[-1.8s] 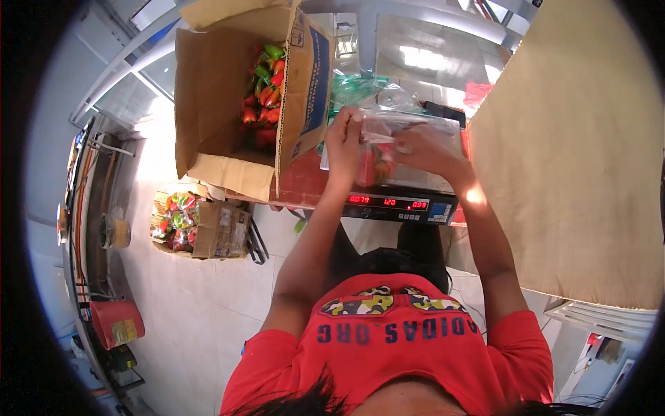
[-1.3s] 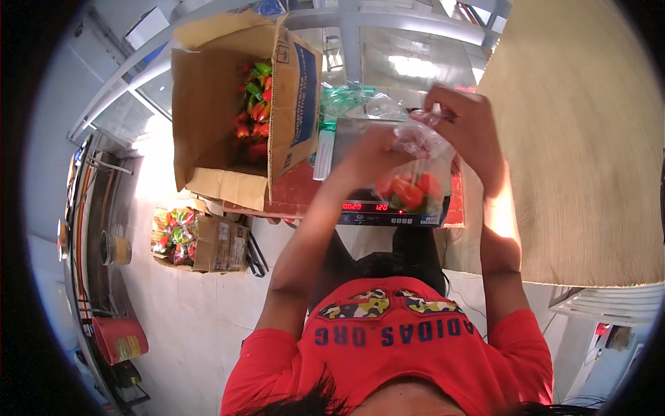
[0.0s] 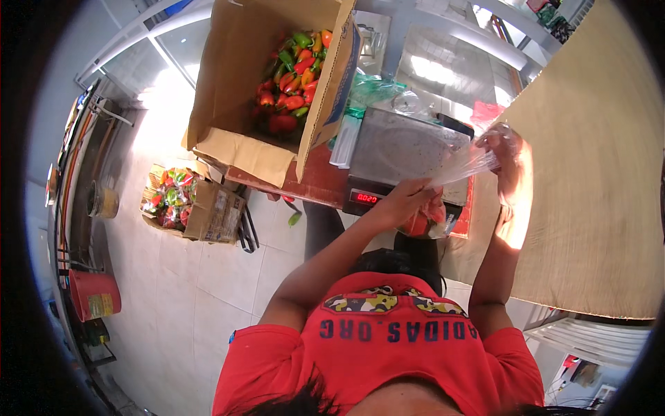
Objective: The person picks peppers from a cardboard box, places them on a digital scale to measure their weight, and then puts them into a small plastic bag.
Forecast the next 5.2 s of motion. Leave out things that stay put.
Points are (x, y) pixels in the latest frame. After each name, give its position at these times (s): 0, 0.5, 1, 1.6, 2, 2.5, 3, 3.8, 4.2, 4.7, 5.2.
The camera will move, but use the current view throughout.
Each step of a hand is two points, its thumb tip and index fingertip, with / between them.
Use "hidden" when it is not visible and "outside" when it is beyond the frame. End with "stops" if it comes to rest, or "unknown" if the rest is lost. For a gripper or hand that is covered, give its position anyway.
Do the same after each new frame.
small clear bag of red and green peppers: (428, 213) (415, 204) (413, 200) (445, 175) (425, 172) (448, 170) (471, 225) (465, 191) (450, 181) (421, 167) (422, 172)
left hand: (440, 188)/(434, 201) (427, 184)/(421, 188) (404, 195)/(415, 186) (434, 135)/(439, 139) (410, 146)/(404, 157) (442, 164)/(435, 161) (488, 191)/(484, 183) (467, 166)/(461, 169) (439, 150)/(436, 157) (422, 154)/(418, 156) (417, 152)/(427, 152)
right hand: (485, 146)/(480, 143) (519, 154)/(529, 148) (459, 214)/(461, 209) (436, 173)/(429, 159) (410, 191)/(406, 198) (447, 191)/(447, 187) (485, 183)/(480, 170) (473, 165)/(468, 161) (443, 172)/(428, 163) (437, 151)/(440, 155) (435, 152)/(436, 156)

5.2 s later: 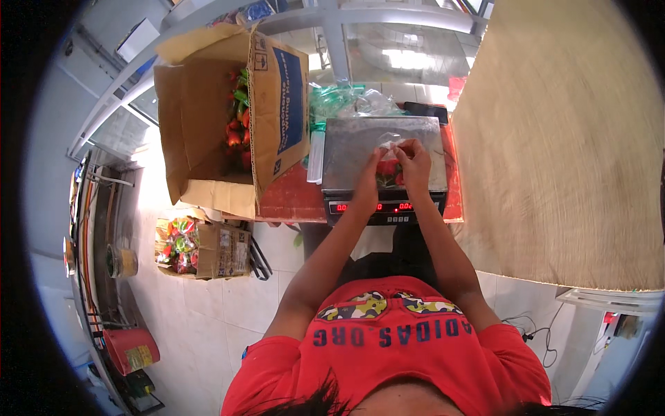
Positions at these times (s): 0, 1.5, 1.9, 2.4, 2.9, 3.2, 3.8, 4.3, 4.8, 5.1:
small clear bag of red and green peppers: (390, 170) (387, 167) (386, 168) (390, 165) (392, 169) (402, 166) (405, 177) (405, 186) (385, 191) (418, 195)
left hand: (377, 151)/(390, 148) (381, 151)/(378, 142) (388, 150)/(383, 145) (387, 149)/(386, 145) (386, 149)/(386, 145) (398, 144)/(402, 135) (411, 166)/(406, 149) (400, 172)/(383, 163) (383, 178)/(381, 171) (424, 190)/(427, 179)
right hand: (398, 145)/(401, 149) (390, 148)/(394, 139) (392, 153)/(396, 143) (395, 152)/(394, 141) (404, 154)/(405, 150) (407, 136)/(408, 133) (403, 135)/(405, 131) (423, 126)/(425, 122) (462, 101)/(465, 96) (419, 91)/(422, 85)

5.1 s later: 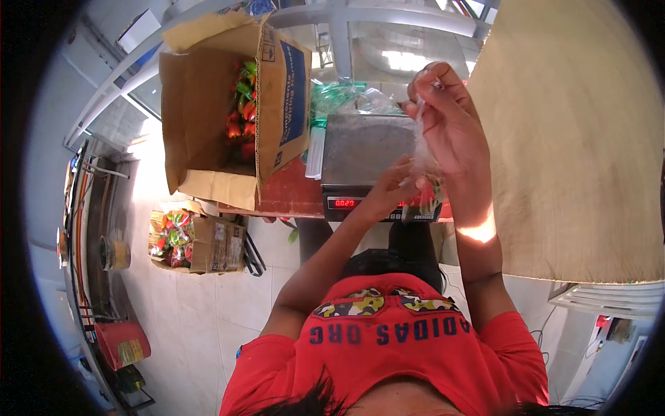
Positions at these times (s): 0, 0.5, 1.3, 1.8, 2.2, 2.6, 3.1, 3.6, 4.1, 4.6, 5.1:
small clear bag of red and green peppers: (422, 189) (414, 184) (379, 187) (408, 150) (380, 153) (403, 182) (435, 138) (436, 190) (394, 168) (405, 171) (406, 173)
left hand: (426, 185)/(429, 175) (418, 157)/(422, 169) (372, 187)/(376, 176) (387, 128)/(392, 132) (374, 140)/(368, 143) (399, 168)/(401, 154) (419, 120)/(416, 110) (428, 149)/(427, 145) (394, 153)/(391, 152) (404, 163)/(409, 155) (412, 165)/(416, 151)
right hand: (428, 87)/(432, 82) (418, 148)/(410, 140) (424, 183)/(434, 189) (384, 174)/(382, 155) (402, 165)/(403, 162) (431, 131)/(427, 132) (413, 138)/(403, 147) (432, 145)/(424, 143) (409, 155)/(408, 163) (420, 145)/(418, 147) (417, 153)/(417, 146)

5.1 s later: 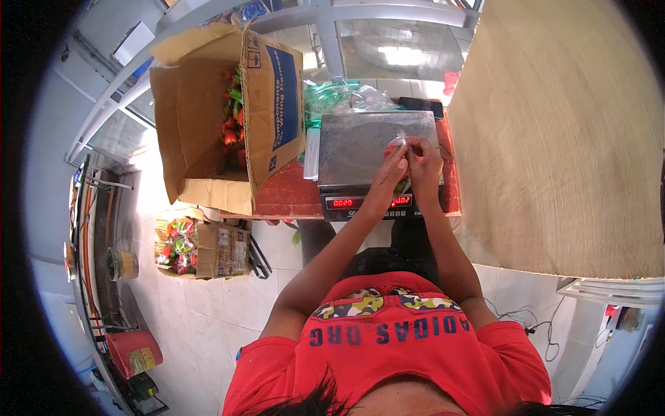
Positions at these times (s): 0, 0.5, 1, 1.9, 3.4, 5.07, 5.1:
small clear bag of red and green peppers: (400, 170) (399, 170) (390, 176) (352, 212) (176, 264) hidden hidden
left hand: (404, 161)/(409, 147) (399, 156)/(389, 135) (390, 150)/(383, 145) (351, 151)/(326, 153) (178, 271)/(181, 269) (309, 230)/(311, 226) (311, 228)/(313, 224)
right hand: (410, 149)/(410, 142) (407, 155)/(405, 154) (398, 163)/(397, 154) (362, 181)/(364, 179) (413, 165)/(409, 168) (370, 98)/(371, 91) (369, 94)/(369, 87)

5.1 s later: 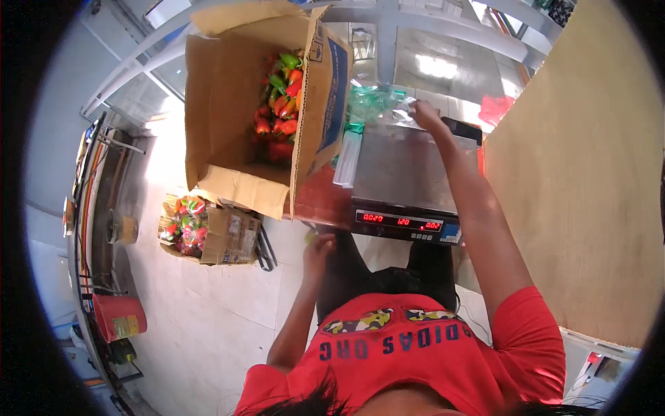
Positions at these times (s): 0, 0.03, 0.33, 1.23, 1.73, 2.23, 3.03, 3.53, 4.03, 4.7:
empty clear plastic bag: (403, 109) (403, 109) (419, 123) (421, 213) (417, 213) (420, 219) (411, 228) (399, 229) (390, 227) (398, 244)
left hand: (331, 240)/(332, 236) (334, 240)/(335, 235) (365, 215)/(354, 194) (343, 197)/(348, 198) (347, 201)/(341, 194) (407, 205)/(410, 205) (403, 210)/(407, 209) (385, 204)/(392, 209) (376, 202)/(380, 205) (390, 224)/(396, 230)
right hand: (411, 113)/(412, 105) (412, 109)/(412, 102) (436, 145)/(432, 142) (503, 186)/(505, 172) (492, 195)/(494, 180) (471, 187)/(468, 169) (419, 212)/(422, 212) (408, 216)/(407, 218) (408, 213)/(403, 209) (431, 205)/(429, 214)

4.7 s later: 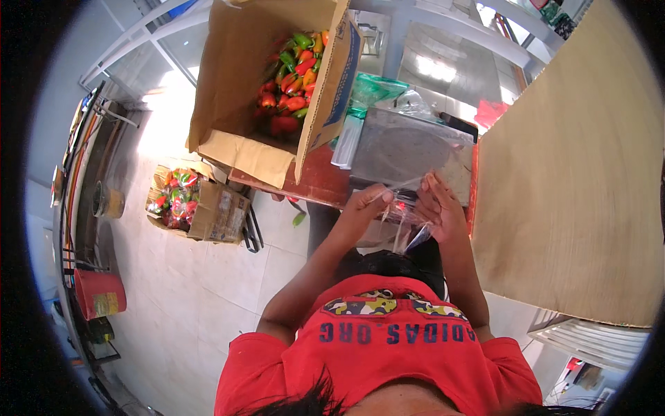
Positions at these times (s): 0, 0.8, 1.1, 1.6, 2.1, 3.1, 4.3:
empty clear plastic bag: (400, 218) (393, 210) (408, 205) (421, 229) (429, 212) (444, 206) (463, 201)
left hand: (394, 198)/(399, 205) (383, 180)/(400, 182) (388, 184)/(402, 188) (335, 209)/(348, 206) (299, 122)/(309, 96) (300, 122)/(309, 105) (311, 121)/(330, 86)
right hand: (435, 183)/(432, 191) (436, 188)/(427, 189) (441, 193)/(429, 191) (449, 192)/(442, 200) (457, 189)/(455, 193) (474, 191)/(469, 192) (499, 192)/(493, 191)

